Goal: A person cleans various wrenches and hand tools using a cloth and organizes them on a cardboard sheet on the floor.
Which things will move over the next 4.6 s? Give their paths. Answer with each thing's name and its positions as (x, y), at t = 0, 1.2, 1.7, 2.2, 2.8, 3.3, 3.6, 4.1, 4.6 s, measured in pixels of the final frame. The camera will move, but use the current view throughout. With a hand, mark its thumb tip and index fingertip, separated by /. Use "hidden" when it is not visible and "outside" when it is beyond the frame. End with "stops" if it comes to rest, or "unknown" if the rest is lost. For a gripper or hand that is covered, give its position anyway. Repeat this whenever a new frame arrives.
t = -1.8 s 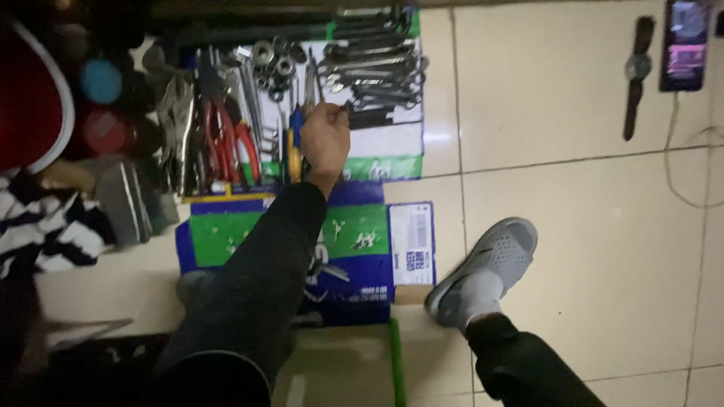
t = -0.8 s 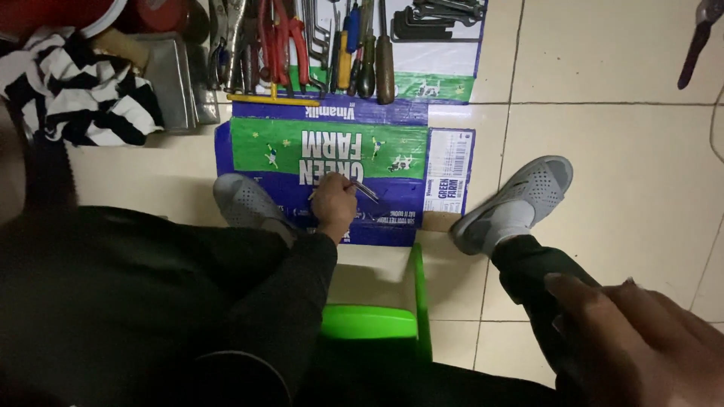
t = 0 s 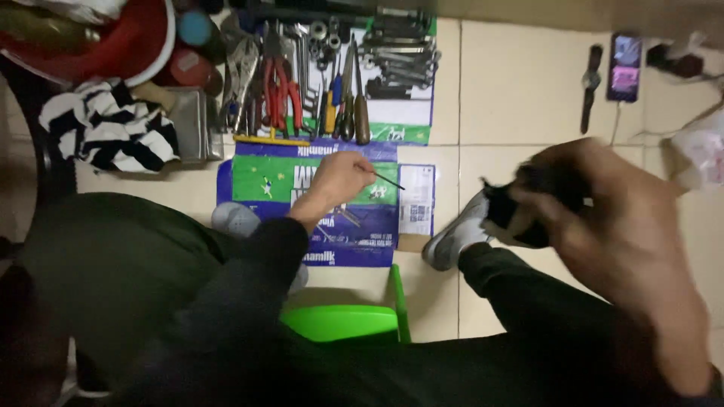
black and cream striped cloth: (537, 203) (516, 186) (468, 204) (493, 209) (472, 188) (488, 178) (509, 183) (476, 197) (483, 200)
black hex key: (386, 179) (442, 152) (452, 175) (482, 121) (505, 119) (498, 96) (504, 88) (527, 98) (540, 114)
left hand: (375, 178)/(376, 175) (418, 154)/(426, 151) (437, 177)/(451, 177) (444, 133)/(445, 126) (476, 129)/(479, 136) (459, 111)/(460, 113) (461, 103)/(458, 107) (478, 122)/(470, 124) (486, 149)/(480, 148)
right hand: (522, 206)/(534, 168) (512, 187)/(493, 153) (466, 196)/(452, 148) (544, 136)/(558, 94) (555, 116)/(541, 80) (513, 147)/(537, 116) (531, 134)/(576, 116) (541, 130)/(487, 127) (497, 135)/(513, 129)

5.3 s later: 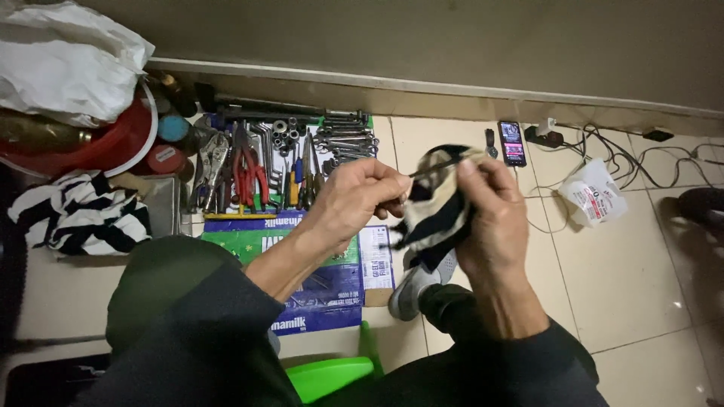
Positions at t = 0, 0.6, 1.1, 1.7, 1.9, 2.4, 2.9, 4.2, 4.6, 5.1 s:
black and cream striped cloth: (437, 209) (407, 208) (447, 181) (407, 218) (416, 208) (423, 198) (419, 217) (427, 221) (420, 209) (434, 232)
black hex key: (430, 171) (402, 186) (397, 160) (398, 184) (406, 187) (407, 188) (405, 179) (380, 147) (398, 178) (420, 214)
left hand: (405, 181)/(401, 183) (399, 192)/(398, 189) (386, 184)/(384, 178) (395, 191)/(406, 189) (402, 196)/(414, 193) (399, 196)/(409, 192) (387, 193)/(395, 189) (389, 163)/(400, 162) (400, 198)/(412, 197) (409, 216)/(413, 222)
right hand: (463, 160)/(465, 157) (412, 193)/(412, 164) (449, 182)/(464, 147) (407, 188)/(406, 169) (423, 180)/(422, 163) (418, 183)/(422, 165) (434, 184)/(437, 150) (435, 174)/(433, 170) (421, 191)/(417, 167) (433, 198)/(430, 181)

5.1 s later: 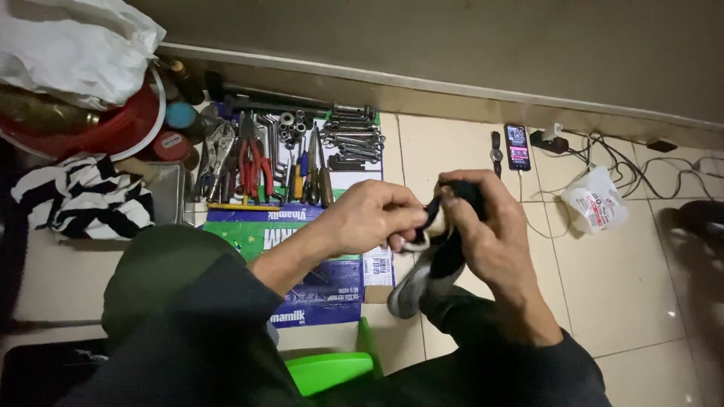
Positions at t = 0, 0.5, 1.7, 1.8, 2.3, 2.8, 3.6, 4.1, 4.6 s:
black and cream striped cloth: (446, 232) (434, 232) (429, 231) (430, 244) (450, 244) (459, 255) (447, 249) (449, 242) (448, 243)
black hex key: (431, 213) (430, 167) (422, 205) (425, 211) (444, 222) (444, 216) (445, 205) (444, 205) (435, 218)
left hand: (420, 215)/(423, 221) (421, 190)/(424, 193) (418, 212)/(421, 215) (417, 215)/(424, 217) (439, 230)/(446, 238) (428, 205)/(439, 198) (431, 214)/(441, 214) (428, 209)/(433, 206) (425, 221)/(430, 223)
right hand: (446, 197)/(444, 180) (460, 181)/(461, 174) (431, 201)/(428, 185) (426, 209)/(424, 191) (454, 202)/(455, 189) (492, 187)/(498, 190) (483, 193)/(487, 188) (474, 196)/(474, 187) (459, 202)/(461, 183)

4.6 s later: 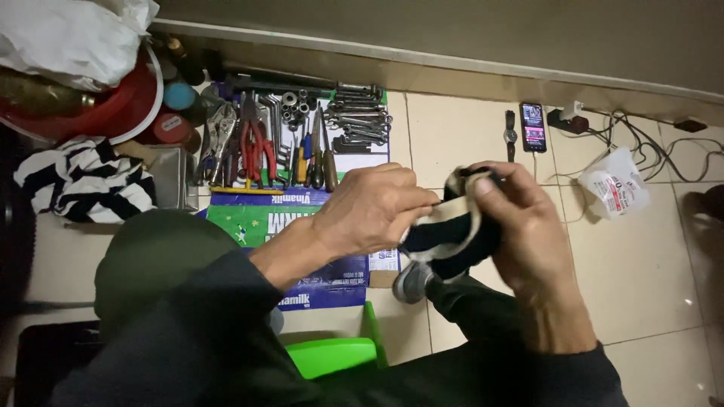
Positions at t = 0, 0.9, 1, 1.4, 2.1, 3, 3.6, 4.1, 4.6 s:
black and cream striped cloth: (452, 231) (435, 233) (436, 226) (433, 234) (434, 232) (434, 231) (435, 234) (437, 241) (449, 261)
black hex key: (439, 203) (436, 171) (443, 170) (435, 170) hidden (421, 204) (419, 209) (418, 213) (382, 196)
left hand: (428, 207)/(434, 209) (429, 199)/(435, 200) (436, 200)/(442, 198) (429, 203)/(430, 206) (429, 192)/(430, 196) (419, 193)/(423, 200) (423, 205)/(428, 205) (414, 198)/(412, 189) (363, 189)/(357, 175)
right hand: (465, 187)/(469, 166) (444, 180)/(445, 178) (453, 172)/(454, 176) (439, 184)/(438, 186) (428, 209)/(424, 210) (444, 222)/(444, 218) (442, 228)/(436, 210) (439, 232)/(439, 230) (462, 245)/(457, 239)

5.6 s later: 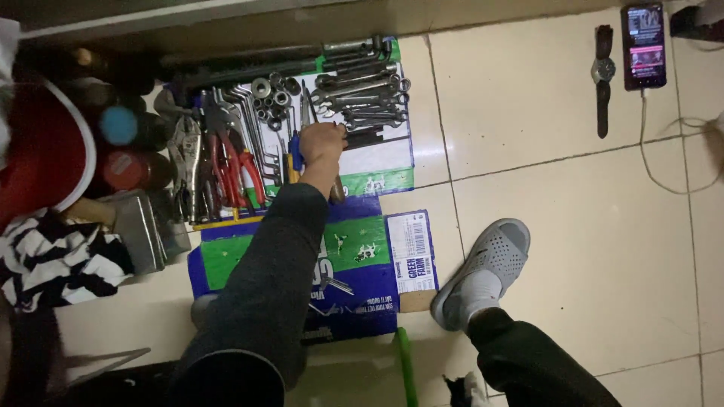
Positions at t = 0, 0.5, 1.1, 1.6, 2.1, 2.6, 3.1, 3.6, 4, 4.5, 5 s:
black hex key: (362, 144) (364, 145) (349, 154) stops
small silver hex key: (339, 285) (339, 285) (339, 285) (339, 285) (339, 285) (325, 286) (335, 290) (407, 368) (400, 405) outside outside
left hand: (344, 127)/(345, 135) (339, 127)/(333, 140) (305, 234)/(305, 248) (323, 289)/(316, 293) (324, 287)/(319, 286) (314, 293)/(298, 276) (318, 297)/(319, 303) (364, 398)/(370, 387) outside outside outside

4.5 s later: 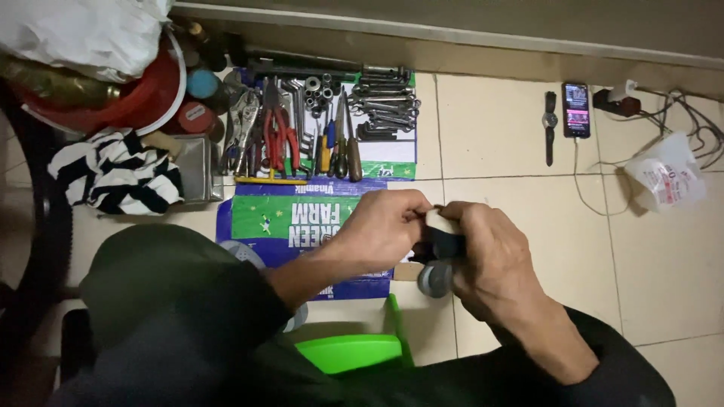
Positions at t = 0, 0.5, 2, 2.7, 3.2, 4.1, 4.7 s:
black and cream striped cloth: (441, 240) (497, 189) (457, 276) (469, 254) (507, 184) (464, 248) (485, 223)
small silver hex key: (445, 213) (446, 192) (449, 209) (460, 196) (462, 181) (461, 208) (458, 165)
left hand: (424, 224)/(435, 221) (426, 184)/(426, 185) (449, 208)/(448, 204) (459, 195)/(466, 191) (442, 196)/(451, 201) (450, 229)/(451, 233) (441, 185)/(448, 186)
right hand: (465, 251)/(443, 211) (507, 200)/(515, 165) (465, 238)/(456, 208) (450, 211)/(455, 204) (545, 151)/(515, 153) (473, 213)/(472, 216) (479, 202)/(492, 203)

